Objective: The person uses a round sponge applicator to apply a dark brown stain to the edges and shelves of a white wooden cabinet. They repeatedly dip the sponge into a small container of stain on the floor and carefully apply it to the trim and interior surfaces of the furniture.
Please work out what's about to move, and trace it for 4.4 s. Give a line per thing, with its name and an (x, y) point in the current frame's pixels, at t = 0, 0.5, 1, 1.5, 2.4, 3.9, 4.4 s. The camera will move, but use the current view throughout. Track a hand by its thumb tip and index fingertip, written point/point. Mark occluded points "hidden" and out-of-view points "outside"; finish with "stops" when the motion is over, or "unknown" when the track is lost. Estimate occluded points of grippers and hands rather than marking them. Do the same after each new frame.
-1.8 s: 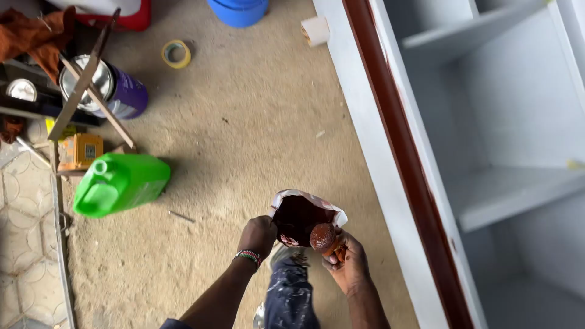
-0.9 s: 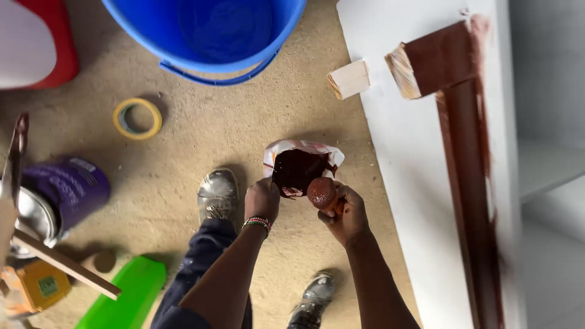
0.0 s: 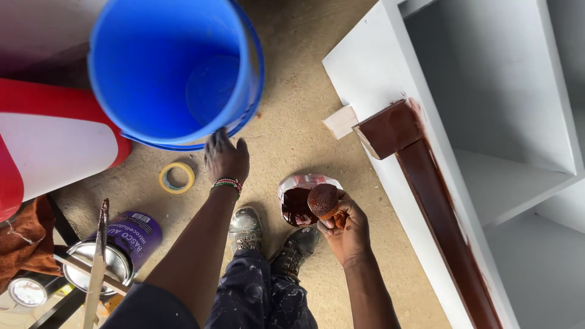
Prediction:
round sponge applicator: (325, 203) (332, 188) (403, 154) (394, 119) (397, 154) (374, 104) (360, 103)
blue plastic bucket: (175, 71) (149, 98) (172, 90) stops
left hand: (241, 140)/(224, 129) (248, 139)/(222, 137) (318, 182)/(323, 176) (307, 131)/(322, 143) (286, 125)/(306, 139) (280, 140)/(311, 152) (276, 138)/(311, 149)
right hand: (334, 206)/(331, 198) (342, 193)/(336, 180) (403, 156)/(410, 146) (392, 119)/(404, 109) (390, 151)/(388, 150) (376, 110)/(384, 101) (370, 101)/(376, 104)

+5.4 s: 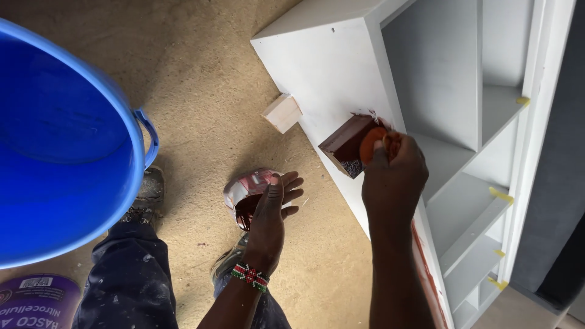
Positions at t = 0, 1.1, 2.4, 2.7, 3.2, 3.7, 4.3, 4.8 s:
round sponge applicator: (378, 145) (315, 194) (326, 175) (327, 174) (312, 162) (265, 194) (260, 200) (253, 205)
left hand: (274, 176)/(297, 174) (208, 186)/(238, 180) (205, 188)/(235, 185) (207, 190)/(237, 188) (211, 191)/(239, 190) (221, 189)/(249, 192) (228, 220)/(237, 215) (220, 219)/(232, 217)
right hand: (382, 144)/(391, 136) (315, 200)/(319, 196) (330, 176)/(333, 176) (332, 179)/(330, 174) (307, 163)/(315, 163) (274, 197)/(268, 181) (262, 202)/(260, 202) (261, 202)/(256, 201)

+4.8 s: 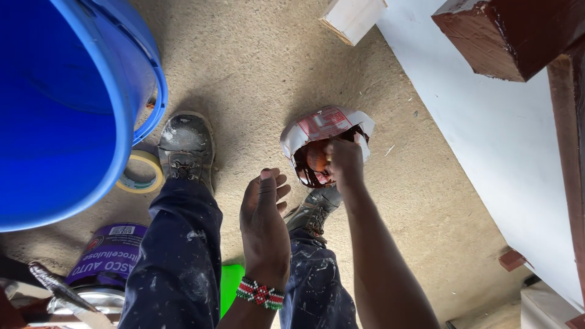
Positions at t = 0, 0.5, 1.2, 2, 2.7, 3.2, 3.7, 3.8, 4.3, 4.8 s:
round sponge applicator: (319, 155) (302, 177) (305, 172) (368, 6) outside (350, 21) (337, 17) (343, 6) (381, 26) (346, 24)
left hand: (263, 176)/(284, 173) (243, 169)/(267, 166) (241, 155)/(265, 159) (291, 131)/(312, 124) (282, 124)/(305, 121) (281, 121)/(304, 123) (292, 120)/(311, 123) (290, 122)/(310, 123) (288, 118)/(308, 119) (282, 124)/(300, 127)
right hand: (329, 151)/(323, 151) (312, 171)/(303, 172) (309, 165)/(306, 168) (371, 13)/outside (367, 10)/outside (359, 36)/(356, 20) (350, 38)/(336, 4) (353, 31)/outside (383, 38)/(394, 13) (357, 46)/(342, 31)

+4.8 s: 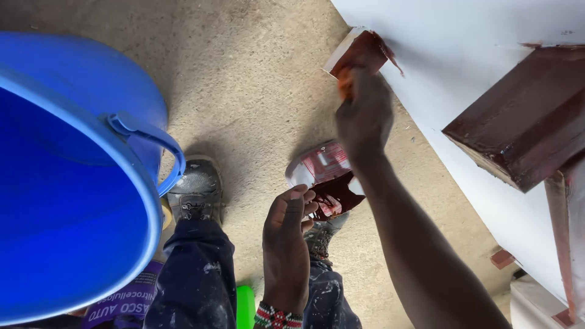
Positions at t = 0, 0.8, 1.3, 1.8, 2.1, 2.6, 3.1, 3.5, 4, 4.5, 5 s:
round sponge applicator: (346, 83) (348, 68) (355, 67) (358, 68) (338, 87) (383, 72) (336, 107) (343, 86) (332, 84) (321, 81) (328, 43)
left hand: (293, 195)/(308, 189) (290, 121)/(291, 109) (322, 80)/(305, 82) (350, 166)/(337, 161) (338, 159)/(335, 155) (336, 145)/(334, 144) (331, 142)/(324, 139) (322, 138)/(318, 143) (294, 127)/(295, 131) (281, 127)/(285, 123) (265, 126)/(277, 124)
right hand: (357, 103)/(343, 90) (355, 87)/(353, 64) (356, 71)/(362, 57) (360, 70)/(363, 59) (345, 90)/(346, 76) (365, 88)/(369, 76) (347, 111)/(337, 99) (341, 98)/(338, 93) (357, 72)/(354, 75) (320, 93)/(322, 84) (334, 58)/(338, 40)

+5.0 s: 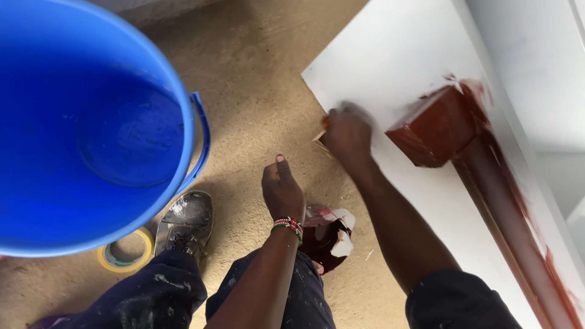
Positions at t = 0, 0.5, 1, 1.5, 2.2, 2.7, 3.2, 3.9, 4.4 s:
round sponge applicator: (326, 122) (310, 122) (294, 123) (337, 116) (316, 165) (321, 181) (300, 142) (312, 151) (310, 145)
left hand: (279, 157)/(285, 166) (273, 157)/(283, 165) (270, 152)/(281, 163) (289, 153)/(300, 168) (278, 163)/(286, 169) (302, 169)/(305, 179) (302, 177)/(309, 192) (300, 174)/(305, 179) (296, 170)/(299, 178)
right hand: (330, 130)/(333, 122) (307, 118)/(314, 118) (294, 132)/(306, 129) (337, 122)/(341, 119) (316, 168)/(312, 159) (327, 176)/(323, 181) (302, 147)/(304, 145) (314, 150)/(316, 150) (314, 146)/(311, 145)

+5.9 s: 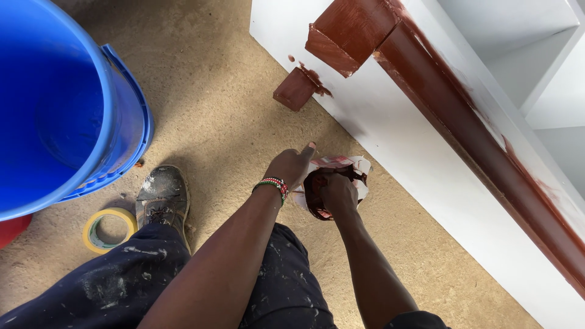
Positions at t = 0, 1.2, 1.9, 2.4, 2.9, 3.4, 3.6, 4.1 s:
round sponge applicator: (320, 183) (323, 187) (324, 194) (313, 207) (362, 96) (369, 77) (370, 79) (368, 87)
left hand: (313, 141)/(303, 167) (324, 144)/(305, 171) (317, 152)/(309, 159) (323, 141)/(309, 176) (302, 117)/(299, 146) (298, 114)/(297, 143) (300, 115)/(299, 141) (296, 109)/(298, 139)
right hand: (326, 187)/(325, 185) (313, 186)/(316, 186) (326, 196)/(329, 193) (319, 207)/(313, 200) (364, 102)/(373, 88) (376, 71)/(384, 71) (372, 71)/(377, 71) (372, 76)/(376, 75)

